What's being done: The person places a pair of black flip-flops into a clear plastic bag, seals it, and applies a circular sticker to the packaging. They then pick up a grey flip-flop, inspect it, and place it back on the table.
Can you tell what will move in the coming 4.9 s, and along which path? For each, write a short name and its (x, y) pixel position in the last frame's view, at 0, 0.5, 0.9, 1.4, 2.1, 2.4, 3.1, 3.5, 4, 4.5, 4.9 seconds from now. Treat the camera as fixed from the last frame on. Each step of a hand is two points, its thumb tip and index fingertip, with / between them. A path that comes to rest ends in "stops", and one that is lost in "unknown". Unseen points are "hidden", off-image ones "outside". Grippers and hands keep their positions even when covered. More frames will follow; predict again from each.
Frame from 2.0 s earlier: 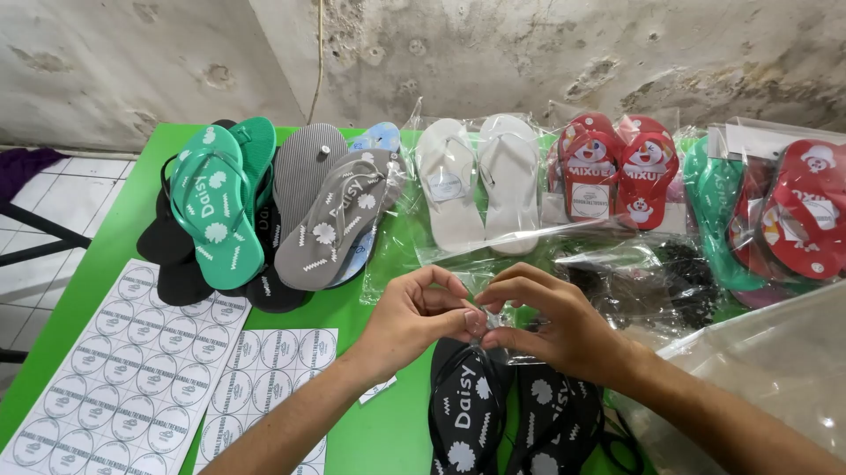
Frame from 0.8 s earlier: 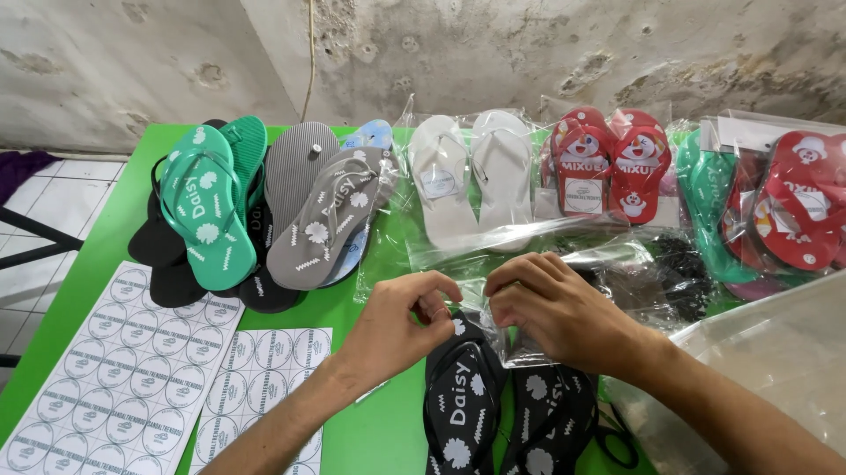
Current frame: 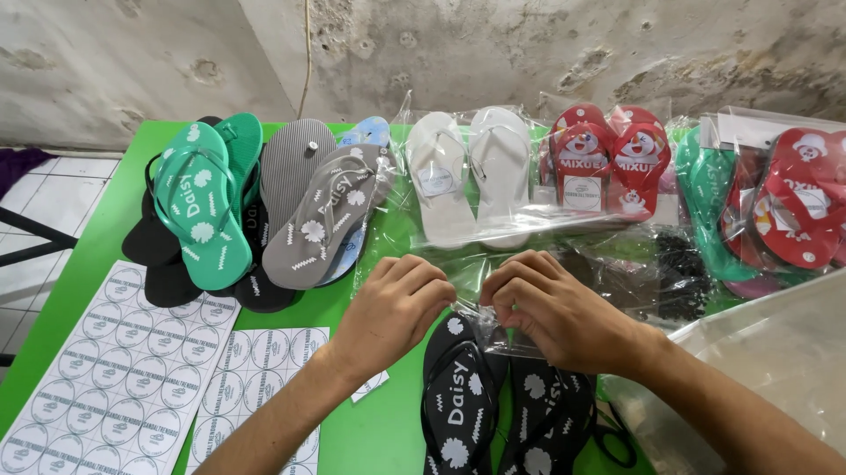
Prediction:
clear plastic bag: (549, 270) (545, 272) (547, 273) (546, 273) (536, 279) (534, 280) (518, 297) (510, 308) (507, 316) (500, 321) (502, 322)
left hand: (451, 294)/(449, 297) (465, 319)/(470, 317) (477, 322)/(476, 330) (470, 312)/(483, 329) (451, 325)/(455, 332) (489, 352)/(483, 329) (454, 348)/(453, 350) (450, 361)/(444, 367) (430, 387)/(432, 384) (473, 368)/(460, 355) (481, 367)/(470, 373)
right hand: (498, 314)/(503, 322) (495, 317)/(496, 321) (486, 325)/(474, 311) (489, 326)/(492, 325) (504, 343)/(508, 338) (497, 345)/(485, 318) (496, 310)/(461, 278) (498, 309)/(474, 263) (500, 299)/(481, 256) (492, 310)/(468, 272) (491, 312)/(470, 280)

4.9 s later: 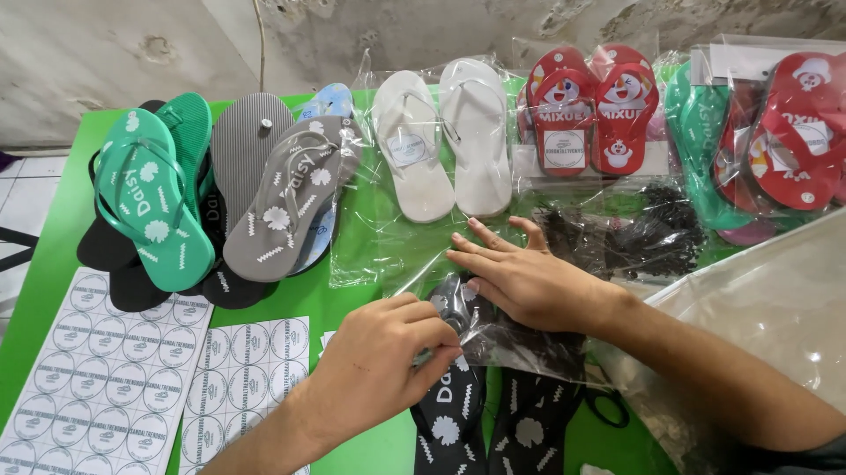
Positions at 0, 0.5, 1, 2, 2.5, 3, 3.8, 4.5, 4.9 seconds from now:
clear plastic bag: (482, 297) (478, 309) (492, 314) (482, 325) (480, 325) (483, 325) (485, 332) (487, 335) (493, 341)
left hand: (460, 348)/(449, 354) (461, 410)/(451, 415) (491, 407)/(488, 305) (547, 409)/(506, 424) (559, 431)/(516, 399) (568, 388)/(542, 376) (590, 442)/(553, 450) (601, 467)/(639, 462) (485, 402)/(462, 404)
right hand: (472, 286)/(448, 254) (474, 281)/(447, 246) (469, 289)/(449, 252) (468, 286)/(449, 247) (469, 286)/(449, 249) (465, 299)/(441, 263) stops

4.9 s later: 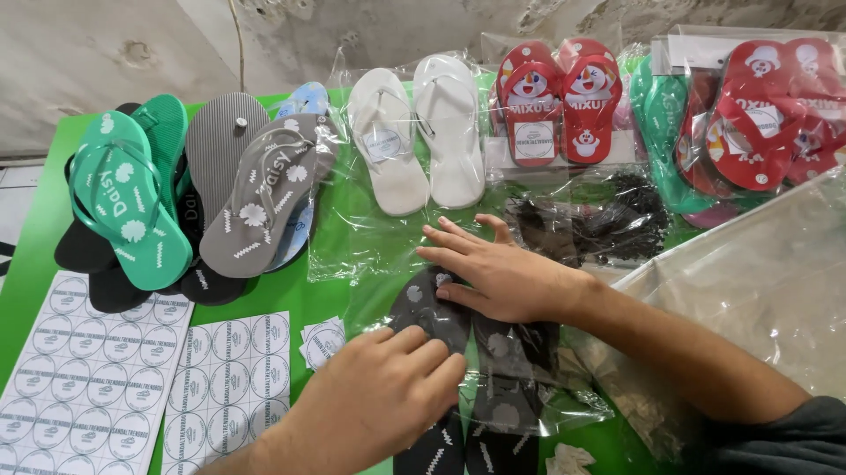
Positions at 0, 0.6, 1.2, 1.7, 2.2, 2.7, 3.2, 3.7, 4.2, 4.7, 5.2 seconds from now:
clear plastic bag: (465, 327) (463, 329) (464, 328) (461, 328) (462, 326) (465, 327) (464, 327) (461, 324) (461, 319) (461, 306) (455, 281)
left hand: (455, 384)/(433, 387) (413, 356)/(429, 365) (424, 360)/(440, 367) (430, 357)/(442, 362) (446, 350)/(449, 350) (449, 369)/(453, 360) (447, 374)/(455, 367) (448, 409)/(444, 382) (426, 374)/(432, 350) (411, 364)/(422, 328) (382, 320)/(404, 281)
right hand: (441, 292)/(417, 254) (454, 284)/(423, 252) (515, 349)/(489, 308) (525, 410)/(524, 354) (523, 393)/(528, 367) (524, 394)/(542, 379) (528, 383)/(536, 379) (567, 384)/(563, 380) (548, 362)/(557, 354) (573, 346)/(559, 319) (587, 312)/(577, 277)

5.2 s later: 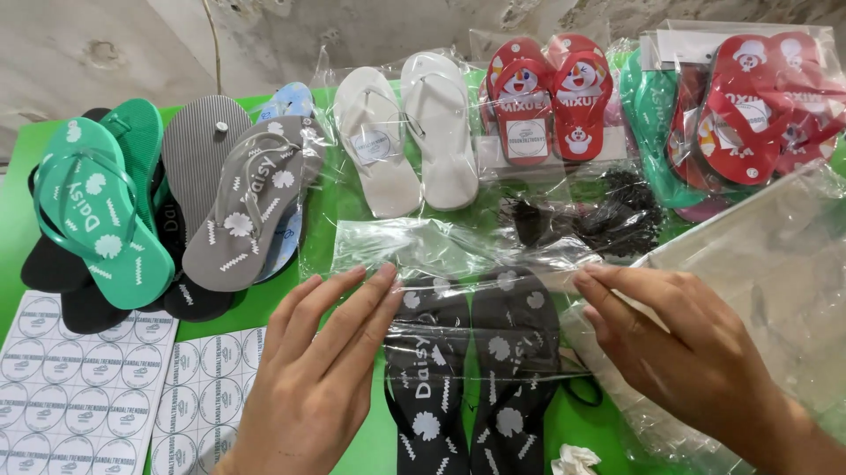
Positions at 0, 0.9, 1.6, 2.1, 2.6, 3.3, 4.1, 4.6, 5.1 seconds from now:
clear plastic bag: (456, 288) (397, 205) (365, 249) (302, 221) (336, 194) (375, 201) (375, 182) (408, 186) (402, 187)
packet of black tag fasteners: (582, 219) (582, 219) (513, 207) (530, 203) (530, 203) (577, 154) (579, 188) stops
left hand: (382, 332)/(404, 291) (251, 213)/(310, 117) (193, 272)/(207, 187) (81, 260)/(49, 140) (162, 258)/(124, 159) (297, 290)/(282, 196) (309, 300)/(315, 235) (326, 292)/(357, 255) (349, 298)/(377, 262)
right hand: (591, 314)/(580, 279) (661, 137)/(666, 60) (528, 243)/(519, 177) (542, 232)/(541, 184) (523, 234)/(539, 196) (582, 189)/(599, 181) (481, 219)/(476, 220) (528, 241)/(523, 238) (505, 364)/(504, 343)

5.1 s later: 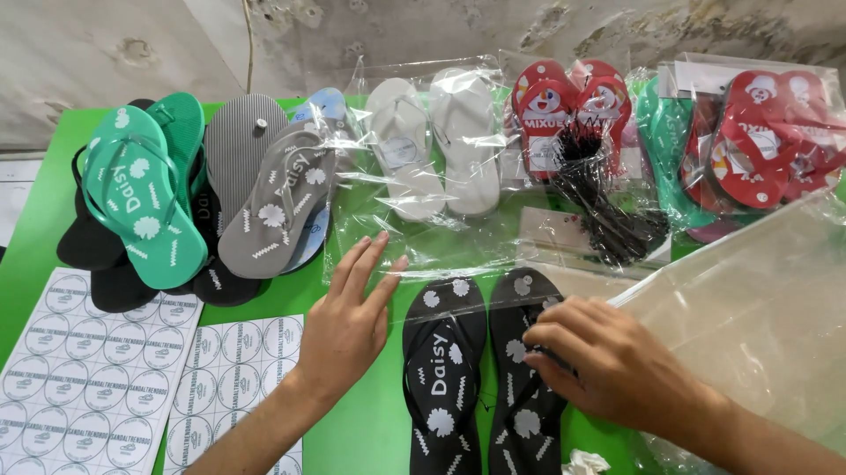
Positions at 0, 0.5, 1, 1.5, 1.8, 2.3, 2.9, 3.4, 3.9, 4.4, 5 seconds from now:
clear plastic bag: (434, 191) (427, 186) (413, 186) (418, 188) (420, 190) (418, 195) (419, 192) (418, 192) (416, 199) (414, 205) (399, 195)
pair of black Daisy flip-flops: (489, 379) (489, 379) (489, 379) (489, 379) (481, 377) (489, 383) (499, 396) (500, 396) (534, 415) (575, 435) (544, 394)
left hand: (375, 294)/(405, 261) (378, 298)/(398, 260) (376, 299)/(396, 257) (376, 300)/(397, 260) (376, 300)/(397, 260) (374, 297)/(395, 258) (373, 299)/(394, 256) (376, 298)/(395, 257) (392, 306)/(402, 262) (376, 319)/(410, 267) (386, 331)/(421, 277)
right hand: (526, 364)/(527, 344) (530, 397)/(526, 380) (510, 408)/(501, 348) (516, 413)/(456, 367) (512, 409)/(461, 368) (523, 417)/(495, 391) (499, 414)/(507, 401) (504, 410)/(497, 393) (544, 416)/(529, 407) (606, 457)/(591, 468) (549, 388)/(539, 391)

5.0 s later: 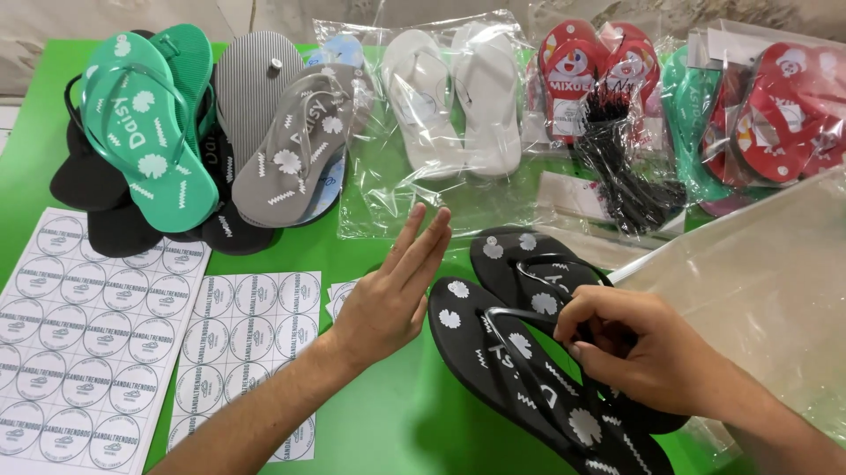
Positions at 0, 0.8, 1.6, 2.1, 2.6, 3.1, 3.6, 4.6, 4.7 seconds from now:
clear plastic bag: (430, 145) (429, 143) (438, 147) (439, 146) (432, 141) (448, 135) (462, 143) (468, 139) (474, 138)
pair of black Daisy flip-flops: (562, 354) (541, 318) (513, 294) (503, 279) (498, 262) (504, 260) (505, 265) (501, 255) (505, 254)
left hand: (406, 287)/(449, 231) (415, 288)/(457, 237) (421, 291)/(468, 248) (429, 292)/(471, 254) (441, 296)/(479, 266) (446, 325)/(457, 298) (549, 233)/(537, 242) (582, 245)/(574, 240) (536, 250)/(519, 244)
right hand: (574, 345)/(565, 347) (550, 312)/(541, 304) (515, 291)/(498, 278) (511, 275)/(492, 258) (510, 259)/(486, 233) (515, 259)/(487, 233) (522, 268)/(513, 255) (517, 258)/(503, 253) (521, 252)/(498, 243)

